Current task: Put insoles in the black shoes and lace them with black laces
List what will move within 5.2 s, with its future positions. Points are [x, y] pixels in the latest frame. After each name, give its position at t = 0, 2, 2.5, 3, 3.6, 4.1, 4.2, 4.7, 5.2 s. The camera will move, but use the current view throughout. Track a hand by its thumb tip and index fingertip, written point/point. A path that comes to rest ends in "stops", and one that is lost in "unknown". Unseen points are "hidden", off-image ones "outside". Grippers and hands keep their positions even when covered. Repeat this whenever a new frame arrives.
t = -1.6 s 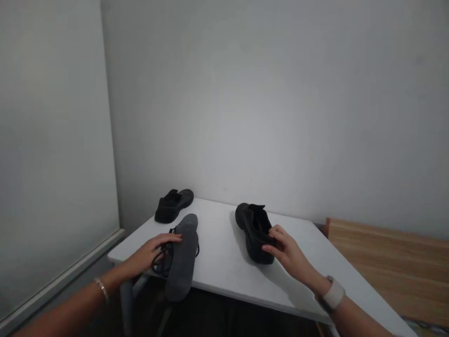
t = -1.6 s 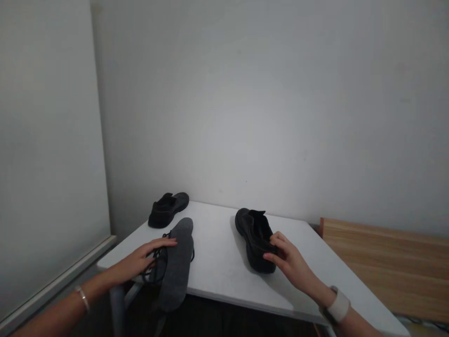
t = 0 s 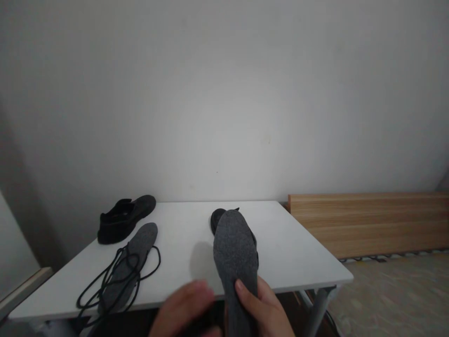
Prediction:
black shoe: [220, 220] [220, 220] [230, 220] [230, 224] [229, 223] [229, 228] [229, 229] stops
gray felt insole: [236, 267] [215, 210] hidden hidden [232, 225] hidden hidden hidden hidden

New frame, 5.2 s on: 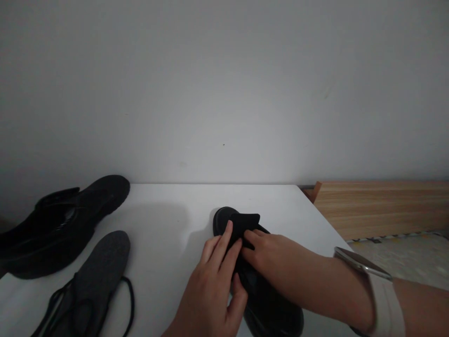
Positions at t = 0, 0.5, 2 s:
black shoe: [253, 271] [244, 241] [241, 240]
left hand: [230, 276]/[245, 241] [223, 269]/[244, 244] [226, 271]/[246, 248]
right hand: [253, 263]/[243, 256] [244, 281]/[244, 280] [252, 283]/[249, 285]

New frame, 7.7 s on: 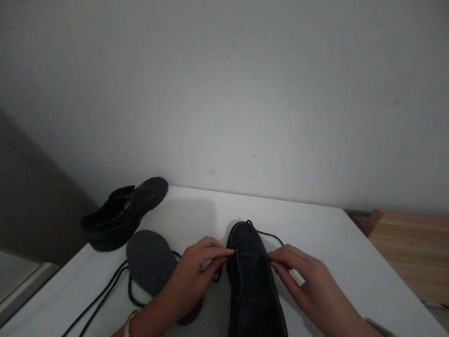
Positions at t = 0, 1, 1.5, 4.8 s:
black shoe: [253, 281] [251, 290] [256, 274] [256, 274]
black shoelace: [248, 227] [254, 232] [266, 243] hidden
left hand: [227, 257]/[238, 255] [237, 248]/[238, 258] [263, 241]/[265, 249] unknown
right hand: [274, 263]/[264, 265] [275, 267]/[257, 263] [265, 246]/[265, 242] unknown

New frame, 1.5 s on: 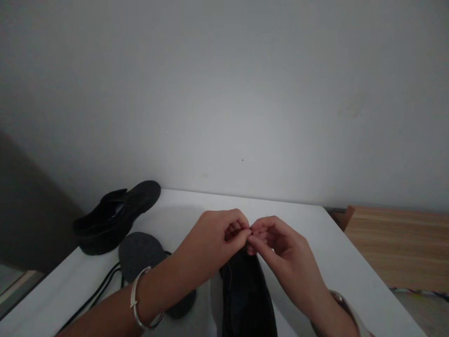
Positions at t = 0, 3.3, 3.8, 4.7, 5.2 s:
black shoelace: [250, 234] hidden [248, 247] stops

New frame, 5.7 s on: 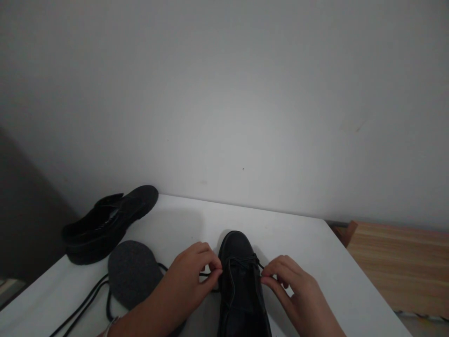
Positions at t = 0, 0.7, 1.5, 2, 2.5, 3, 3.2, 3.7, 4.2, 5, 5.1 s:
left hand: [214, 269]/[220, 277] [218, 270]/[221, 278] [222, 269]/[227, 268] [236, 299]/[236, 266] [215, 278]/[229, 273] [220, 263]/[224, 272] [219, 265]/[223, 273] [220, 263]/[225, 273] [218, 268]/[228, 262] [221, 274]/[226, 258] [220, 273]/[226, 257]
right hand: [263, 276]/[262, 283] [266, 279]/[258, 284] [264, 285]/[253, 280] [267, 301]/[250, 266] [270, 302]/[248, 276] [265, 288]/[251, 284] [264, 285]/[251, 284] [263, 285]/[251, 285] [263, 286]/[252, 287] [263, 288]/[251, 289] [261, 289]/[250, 290]

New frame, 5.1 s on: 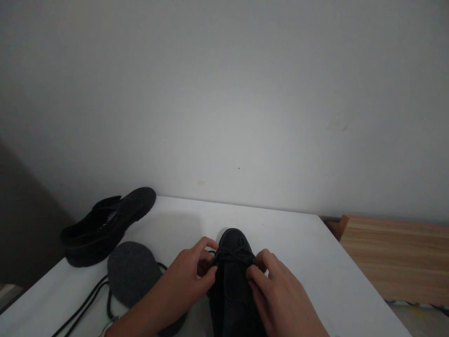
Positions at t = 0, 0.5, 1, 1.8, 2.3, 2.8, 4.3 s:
black shoe: [235, 283] [232, 282] [233, 282] [232, 283] [232, 281] [232, 281] [228, 276]
black shoelace: [234, 255] [229, 254] [225, 254] [217, 256] [212, 248] [204, 243] [226, 257]
left hand: [218, 268]/[223, 253] [217, 266]/[221, 249] [215, 253]/[220, 251] [184, 277]/[204, 267] [186, 247]/[185, 253] [160, 222]/[163, 220] [209, 271]/[217, 269]
right hand: [257, 281]/[247, 283] [236, 296]/[235, 292] [232, 298]/[232, 291] [233, 299]/[233, 291] [235, 298]/[234, 290] [236, 295]/[234, 289] [235, 291]/[235, 291]

